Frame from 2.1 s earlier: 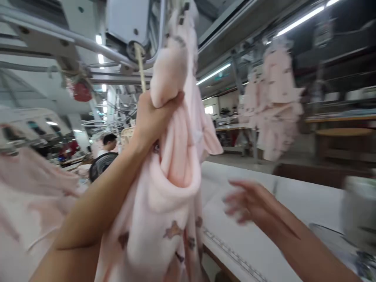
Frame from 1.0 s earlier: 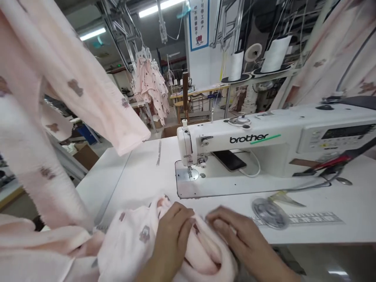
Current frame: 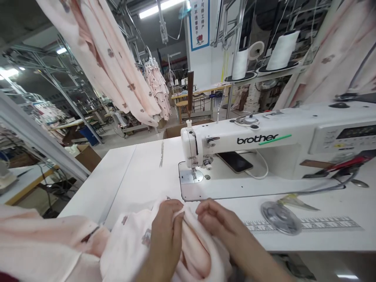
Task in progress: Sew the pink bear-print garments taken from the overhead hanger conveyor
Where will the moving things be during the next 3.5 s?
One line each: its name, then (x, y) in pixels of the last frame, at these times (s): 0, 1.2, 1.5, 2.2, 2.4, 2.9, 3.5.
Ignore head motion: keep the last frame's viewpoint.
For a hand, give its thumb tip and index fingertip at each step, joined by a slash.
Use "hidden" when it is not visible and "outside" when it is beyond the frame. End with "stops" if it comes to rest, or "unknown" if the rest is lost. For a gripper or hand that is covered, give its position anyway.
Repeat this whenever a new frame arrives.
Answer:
pink bear-print fleece garment: (162, 247) (182, 226) (182, 225) (184, 205) (183, 207) (181, 213) (181, 219)
left hand: (178, 210)/(183, 209) (191, 175)/(191, 178) (191, 174)/(192, 177) (189, 174)/(191, 176) (189, 174)/(191, 175) (188, 172)/(189, 173) (188, 171)/(189, 171)
right hand: (196, 208)/(195, 215) (200, 176)/(201, 179) (201, 174)/(201, 176) stops

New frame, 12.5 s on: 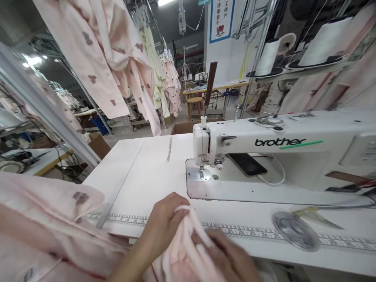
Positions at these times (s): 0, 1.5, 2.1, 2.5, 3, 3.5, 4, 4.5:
pink bear-print fleece garment: (182, 255) (204, 236) (205, 233) (208, 233) (208, 227) (206, 227) stops
left hand: (186, 208)/(192, 210) (203, 189)/(198, 191) (199, 174)/(199, 177) (199, 172)/(201, 175) (198, 170)/(200, 171) (197, 169)/(198, 170) stops
right hand: (211, 229)/(202, 222) (206, 188)/(207, 195) (210, 177)/(209, 180) (213, 174)/(212, 176) (213, 174)/(212, 175) (213, 173)/(213, 174) (213, 170)/(212, 172) (213, 169)/(212, 172)

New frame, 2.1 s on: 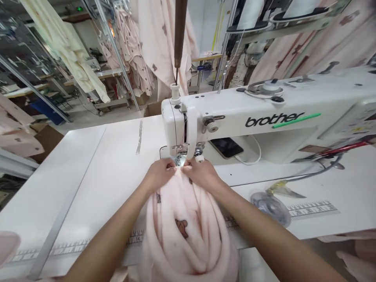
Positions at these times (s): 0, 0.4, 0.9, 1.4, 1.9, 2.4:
pink bear-print fleece garment: (185, 231) (187, 228) (187, 221) (185, 221) stops
left hand: (174, 169)/(174, 172) (174, 164)/(177, 167) (172, 163)/(175, 162) (172, 161)/(173, 162) stops
right hand: (187, 168)/(186, 172) (190, 164)/(189, 166) (190, 164)/(189, 165) (190, 163)/(189, 165) (190, 159)/(188, 161) (190, 158)/(189, 162)

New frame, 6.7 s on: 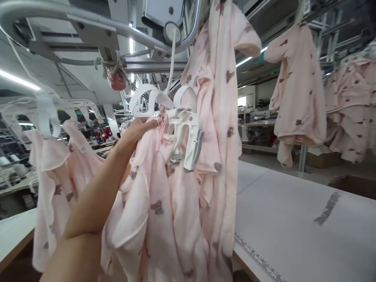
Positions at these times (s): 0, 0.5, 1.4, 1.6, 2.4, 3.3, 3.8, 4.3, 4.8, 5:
pink bear-print fleece garment: (150, 208) (225, 215) outside outside outside outside outside outside outside outside
left hand: (162, 130)/(162, 129) (258, 134)/(238, 112) outside outside outside outside outside outside outside outside

